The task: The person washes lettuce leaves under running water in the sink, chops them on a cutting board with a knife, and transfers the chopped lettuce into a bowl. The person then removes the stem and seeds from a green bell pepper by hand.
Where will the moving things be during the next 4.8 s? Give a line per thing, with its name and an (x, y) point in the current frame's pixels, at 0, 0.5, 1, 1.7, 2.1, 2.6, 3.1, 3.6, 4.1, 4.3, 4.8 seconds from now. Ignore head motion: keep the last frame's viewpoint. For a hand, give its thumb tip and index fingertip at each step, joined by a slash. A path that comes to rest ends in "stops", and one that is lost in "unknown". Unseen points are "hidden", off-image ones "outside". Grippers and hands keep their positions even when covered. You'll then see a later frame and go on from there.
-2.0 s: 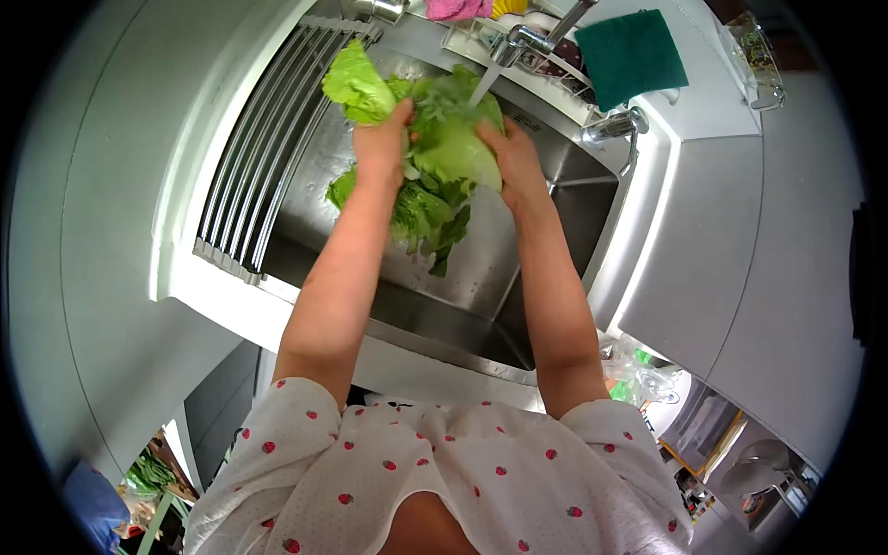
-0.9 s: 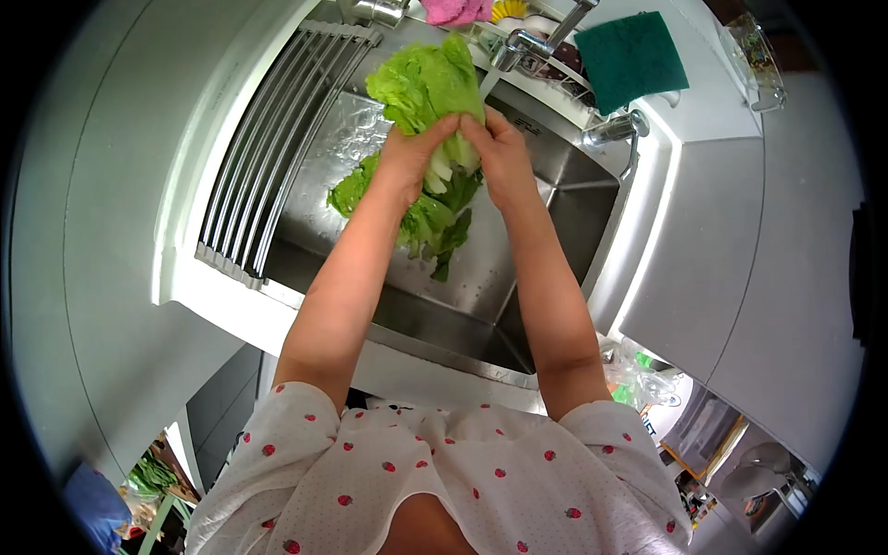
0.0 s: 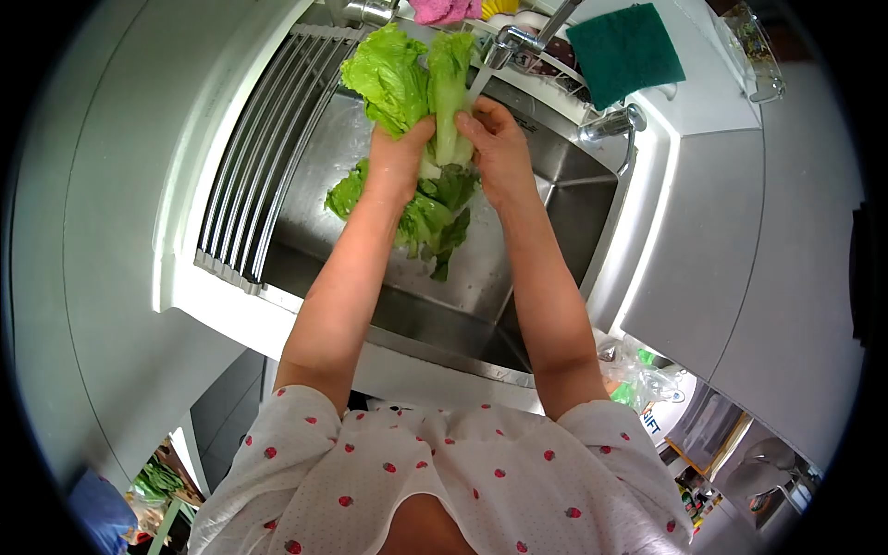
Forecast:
bunch of green lettuce leaves: (390, 89) (375, 82) (393, 86) (455, 98) (439, 98) (350, 114) (387, 130) (409, 119) (413, 125) (398, 107) (351, 108)
broad pale lettuce leaf: (450, 94) (461, 104) (468, 81) hidden hidden hidden hidden hidden hidden hidden hidden
green lettuce leaf: hidden hidden hidden hidden hidden (432, 183) (448, 98) (470, 132) (462, 113) (453, 94) hidden
left hand: (433, 119)/(424, 101) (428, 113)/(413, 92) (437, 112)/(424, 93) (454, 101)/(466, 102) (449, 100)/(448, 91) (363, 118)/(371, 112) (386, 123)/(417, 117) (399, 126)/(425, 113) (408, 136)/(430, 125) (403, 115)/(420, 103) (363, 118)/(371, 108)
right hand: (462, 116)/(468, 102) (482, 112)/(491, 102) (474, 115)/(492, 97) (461, 107)/(475, 86) (491, 86)/(486, 81) (448, 183)/(453, 177) (475, 135)/(473, 112) (471, 95)/(467, 76) (455, 74)/(476, 80) (456, 78)/(468, 83) (439, 214)/(452, 215)

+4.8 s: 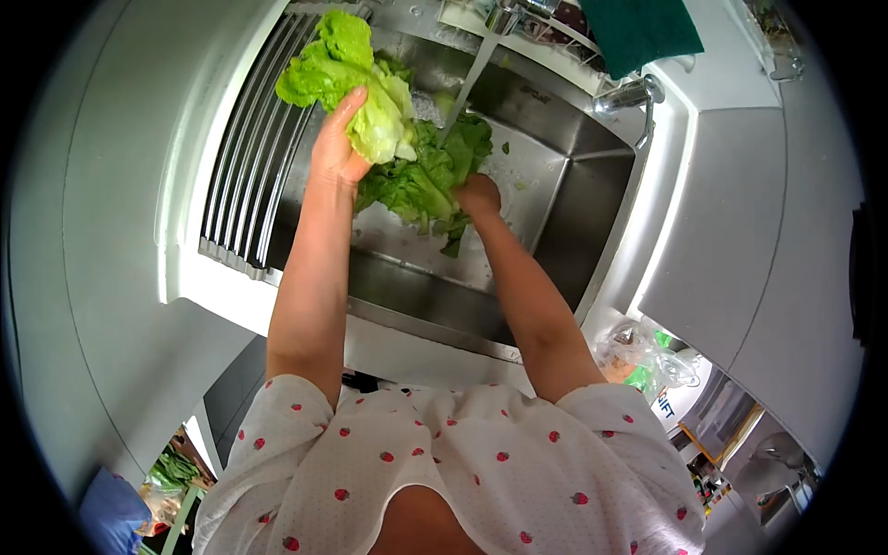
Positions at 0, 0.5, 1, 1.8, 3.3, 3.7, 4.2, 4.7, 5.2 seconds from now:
bunch of green lettuce leaves: (350, 83) (387, 111) (417, 73) (412, 72) (355, 97) (357, 109) (368, 105) (365, 71) (344, 90)
green lettuce leaf: (458, 155) (451, 85) (484, 56) hidden hidden hidden hidden hidden hidden
green lettuce leaf: hidden hidden hidden hidden (444, 168) (450, 140) (441, 66) (433, 74) hidden
left hand: (362, 93)/(371, 83) (394, 119)/(410, 107) (426, 90)/(440, 77) (426, 92)/(431, 81) (371, 104)/(382, 99) (367, 117)/(378, 111) (367, 112)/(387, 101) (372, 74)/(387, 67) (349, 97)/(365, 90)
right hand: (449, 190)/(464, 190) (490, 89)/(477, 84) (493, 110)/(499, 107) (476, 101)/(476, 86) (445, 181)/(461, 172) (470, 133)/(468, 128) (464, 79)/(455, 73) (461, 129)/(460, 122) (417, 153)/(419, 139)

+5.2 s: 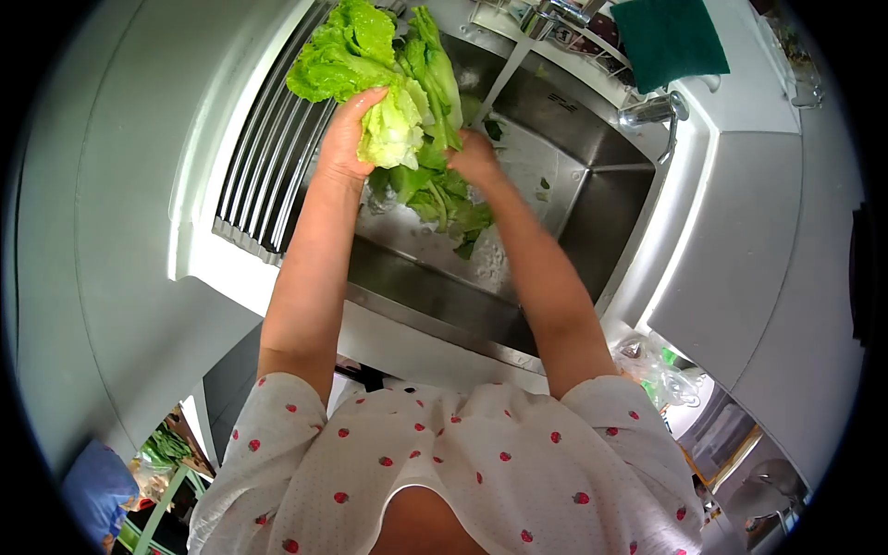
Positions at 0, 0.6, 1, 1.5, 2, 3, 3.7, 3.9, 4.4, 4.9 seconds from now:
bunch of green lettuce leaves: (375, 80) (369, 99) (393, 109) (410, 101) (399, 65) (364, 105) (349, 111) (355, 112) (391, 100) (419, 102)
green lettuce leaf: hidden (438, 193) (485, 88) (466, 81) hidden hidden hidden hidden hidden hidden
wide green lettuce leaf: hidden hidden hidden hidden (441, 190) (441, 190) (467, 157) (475, 121) (459, 84) hidden
left hand: (380, 88)/(396, 83) (368, 104)/(383, 98) (387, 113)/(401, 104) (387, 107)/(417, 96) (396, 60)/(414, 54) (366, 105)/(382, 97) (348, 117)/(364, 107) (351, 120)/(368, 109) (372, 110)/(396, 97) (399, 105)/(427, 94)
right hand: (440, 151)/(443, 137) (443, 167)/(437, 160) (492, 95)/(488, 87) (510, 99)/(496, 91) (475, 137)/(481, 127) (484, 83)/(481, 88) (474, 155)/(471, 155) (496, 113)/(490, 113) (470, 79)/(452, 83) (469, 89)/(467, 87)

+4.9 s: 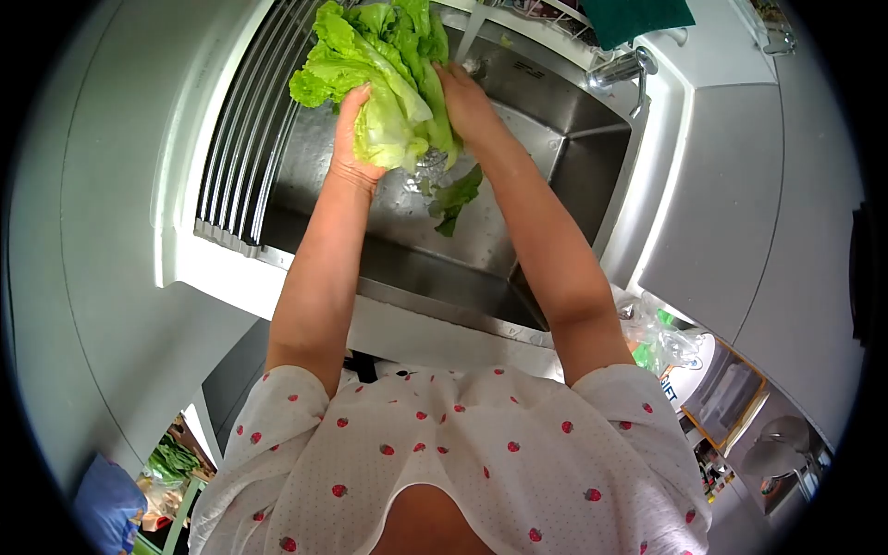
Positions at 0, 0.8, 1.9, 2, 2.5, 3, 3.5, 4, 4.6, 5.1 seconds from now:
bunch of green lettuce leaves: (382, 80) (394, 75) (456, 77) (458, 88) (440, 78) (438, 64) (424, 57) (394, 75) (429, 135) (461, 200)
small dark lettuce leaf: (455, 197) (468, 92) hidden hidden hidden hidden hidden hidden hidden hidden
left hand: (360, 84)/(388, 71) (402, 84)/(412, 81) (463, 89)/(468, 77) (464, 111)/(463, 87) (456, 101)/(450, 79) (472, 73)/(460, 57) (451, 49)/(450, 51) (405, 72)/(410, 68) (442, 154)/(455, 111) (471, 187)/(482, 190)
right hand: (431, 63)/(430, 63) (466, 108)/(462, 99) (498, 32)/(470, 50) (491, 24)/(448, 41) (440, 45)/(438, 31) (426, 30)/(426, 12) outside (348, 7)/outside (441, 130)/(464, 86) (478, 177)/(465, 182)

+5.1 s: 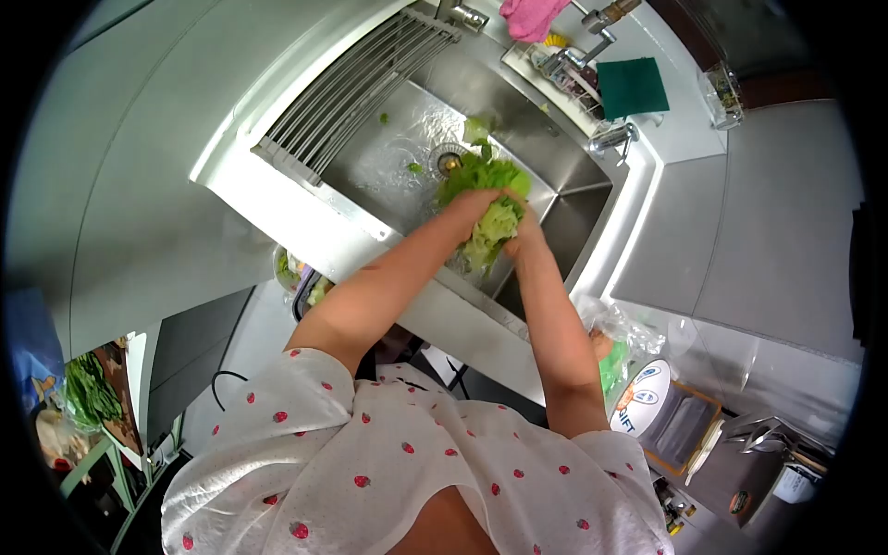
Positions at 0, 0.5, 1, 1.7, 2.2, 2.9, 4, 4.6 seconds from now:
bunch of green lettuce leaves: (488, 201) (485, 211) (477, 190) (491, 154) (456, 164) (381, 121) (413, 125) (407, 128)
small lettuce scraps: hidden hidden hidden hidden hidden (479, 149) (502, 193) (467, 250)
left hand: (501, 190)/(506, 197) (499, 205)/(500, 207) (487, 161)/(491, 167) (494, 148)/(498, 151) (450, 157)/(460, 162) (361, 119)/(380, 116) (396, 119)/(414, 115) (391, 122)/(408, 115)
right hand: (506, 187)/(493, 190) (507, 198)/(491, 198) (499, 158)/(484, 158) (514, 143)/(501, 138) (501, 156)/(481, 170) (482, 157)/(478, 152) (503, 196)/(509, 186) (469, 256)/(467, 251)

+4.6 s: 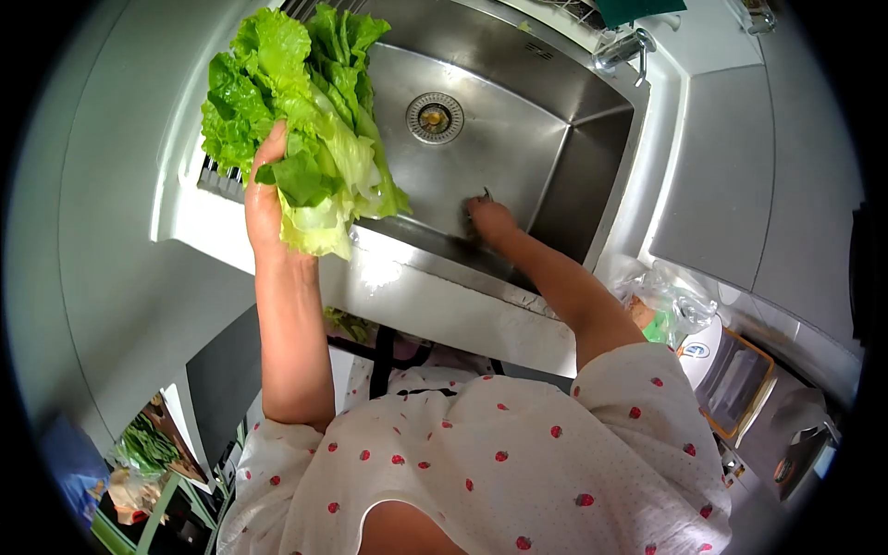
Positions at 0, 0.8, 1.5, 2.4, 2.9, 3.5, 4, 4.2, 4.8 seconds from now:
bunch of green lettuce leaves: (302, 128) (224, 255) (212, 386) (200, 486) (152, 490) (142, 456) (139, 437) (135, 439) (140, 431)
small lettuce scraps: (475, 211) (436, 237) (352, 360) (320, 391) hidden hidden hidden hidden hidden
bunch of dark leafy greens: (147, 444) (147, 444) (147, 444) (147, 444) (147, 444) (147, 444) (147, 444) (160, 462) (144, 443)
left hand: (273, 133)/(300, 109) (154, 251)/(168, 204) (195, 394)/(221, 370) (204, 496)/(205, 481) (153, 496)/(150, 483) (140, 465)/(139, 460) (137, 444)/(134, 434) (137, 454)/(118, 447) (130, 429)/(122, 422)
right hand: (479, 218)/(476, 212) (432, 246)/(430, 238) (347, 349)/(346, 328) (293, 380)/(293, 367) (186, 466)/(183, 455) (133, 451)/(125, 437) (142, 441)/(125, 411) (141, 436)/(128, 407) (143, 437)/(139, 417)

